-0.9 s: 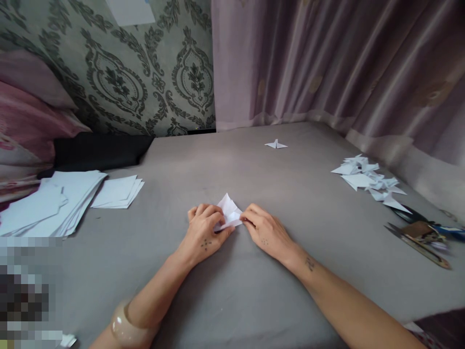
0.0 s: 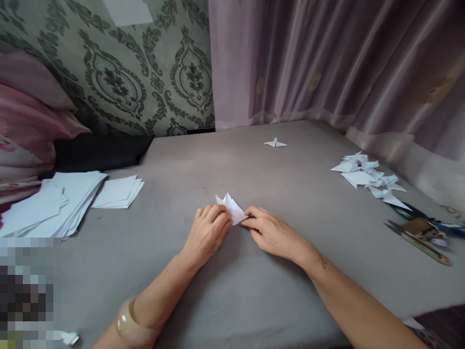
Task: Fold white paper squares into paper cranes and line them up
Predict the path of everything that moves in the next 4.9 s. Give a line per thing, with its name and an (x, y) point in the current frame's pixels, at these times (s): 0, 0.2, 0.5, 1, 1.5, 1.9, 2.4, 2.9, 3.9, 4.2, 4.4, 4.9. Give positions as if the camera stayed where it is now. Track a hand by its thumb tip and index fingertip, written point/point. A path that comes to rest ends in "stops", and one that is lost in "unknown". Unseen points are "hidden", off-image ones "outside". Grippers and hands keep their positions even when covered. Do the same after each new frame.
left hand: (229, 221)/(230, 217) (231, 224)/(237, 223) (236, 231)/(242, 227) (243, 236)/(248, 222) (222, 217)/(221, 193) (217, 214)/(220, 195) (228, 224)/(226, 223) (225, 220)/(219, 200) (229, 224)/(238, 219) (231, 228)/(239, 219) (231, 228)/(240, 220) (231, 227)/(243, 219)
right hand: (253, 227)/(237, 228) (257, 227)/(240, 230) (264, 225)/(250, 229) (253, 213)/(248, 211) (242, 222)/(241, 222) (250, 214)/(237, 214) (246, 217)/(244, 220) (247, 217)/(239, 219) (256, 228)/(237, 227) (261, 228)/(243, 230) (264, 226)/(248, 232) (261, 212)/(250, 213)

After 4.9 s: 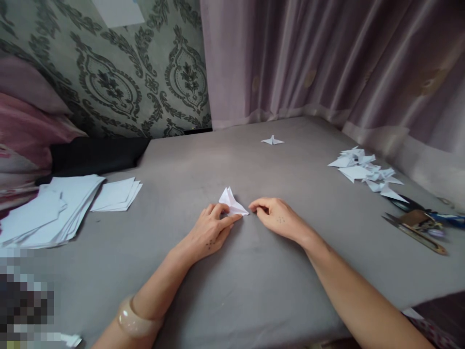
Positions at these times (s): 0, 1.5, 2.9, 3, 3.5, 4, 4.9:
partly folded white paper crane: (232, 204) (235, 199) (240, 220) (241, 222) (229, 226) (222, 210) (228, 206)
left hand: (230, 225)/(242, 217) (237, 215)/(238, 212) (234, 220)/(240, 220) (235, 219)/(240, 221) (226, 207)/(226, 211) (215, 205)/(214, 204) (226, 213)/(225, 205)
right hand: (259, 209)/(248, 211) (244, 208)/(242, 206) (249, 219)/(239, 218) (250, 219)/(240, 218) (257, 210)/(246, 202) (244, 221)/(234, 209) (239, 213)/(237, 207)

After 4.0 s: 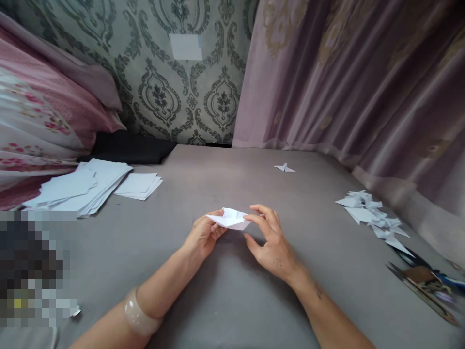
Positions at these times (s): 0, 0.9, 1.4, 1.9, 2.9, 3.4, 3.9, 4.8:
partly folded white paper crane: (232, 219) (238, 217) (241, 215) (245, 219) (244, 221) (244, 229) (241, 229) (243, 234)
left hand: (225, 213)/(225, 212) (235, 223)/(235, 216) (239, 218)/(237, 218) (239, 220)/(236, 212) (241, 225)/(241, 225) (244, 225)/(238, 226) (239, 221)/(235, 226) (244, 227)/(239, 229)
right hand: (251, 233)/(245, 220) (248, 225)/(246, 220) (253, 220)/(250, 220) (254, 222)/(252, 214) (254, 222)/(250, 221) (253, 224)/(248, 225) (251, 225)/(250, 225) (248, 229)/(244, 227)

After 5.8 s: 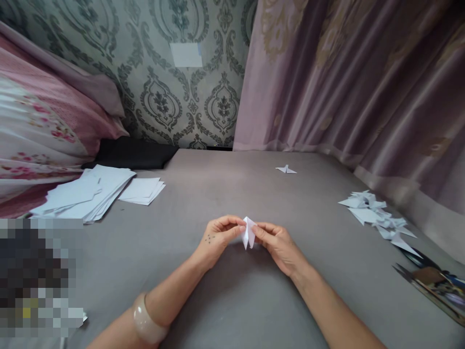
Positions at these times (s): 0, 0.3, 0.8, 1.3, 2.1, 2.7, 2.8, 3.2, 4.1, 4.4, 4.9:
left hand: (246, 228)/(246, 226) (247, 230)/(247, 229) (247, 228)/(243, 229) (248, 228)/(247, 228) (248, 230)/(247, 228) (251, 236)/(248, 228) (250, 234)/(247, 228) (249, 231)/(251, 230) (247, 230)/(245, 229) (252, 235)/(250, 229) (250, 234)/(248, 228)
right hand: (253, 227)/(248, 227) (252, 228)/(249, 230) (253, 227)/(253, 231) (256, 224)/(250, 230) (253, 226)/(249, 229) (248, 232)/(248, 231) (248, 233)/(248, 233) (251, 231)/(248, 223) (254, 229)/(253, 228) (253, 231)/(253, 227) (256, 232)/(257, 232)

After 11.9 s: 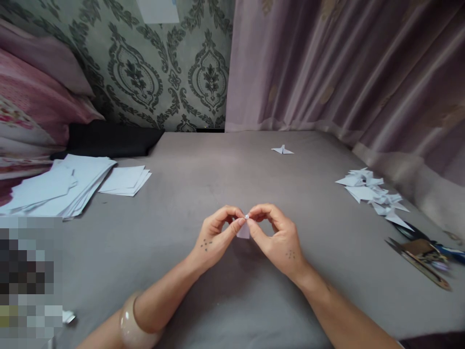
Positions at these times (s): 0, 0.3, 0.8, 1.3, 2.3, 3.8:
partly folded white paper crane: (244, 228) (243, 230) (244, 229) (246, 224) (230, 223) (235, 196)
left hand: (243, 221)/(244, 221) (246, 220)/(245, 219) (251, 224)/(248, 227) (246, 223)/(243, 229) (236, 213)/(234, 217) (229, 204)/(231, 205)
right hand: (251, 221)/(252, 216) (249, 220)/(251, 213) (246, 219)/(242, 218) (250, 211)/(246, 212) (233, 225)/(233, 226) (233, 208)/(235, 192)

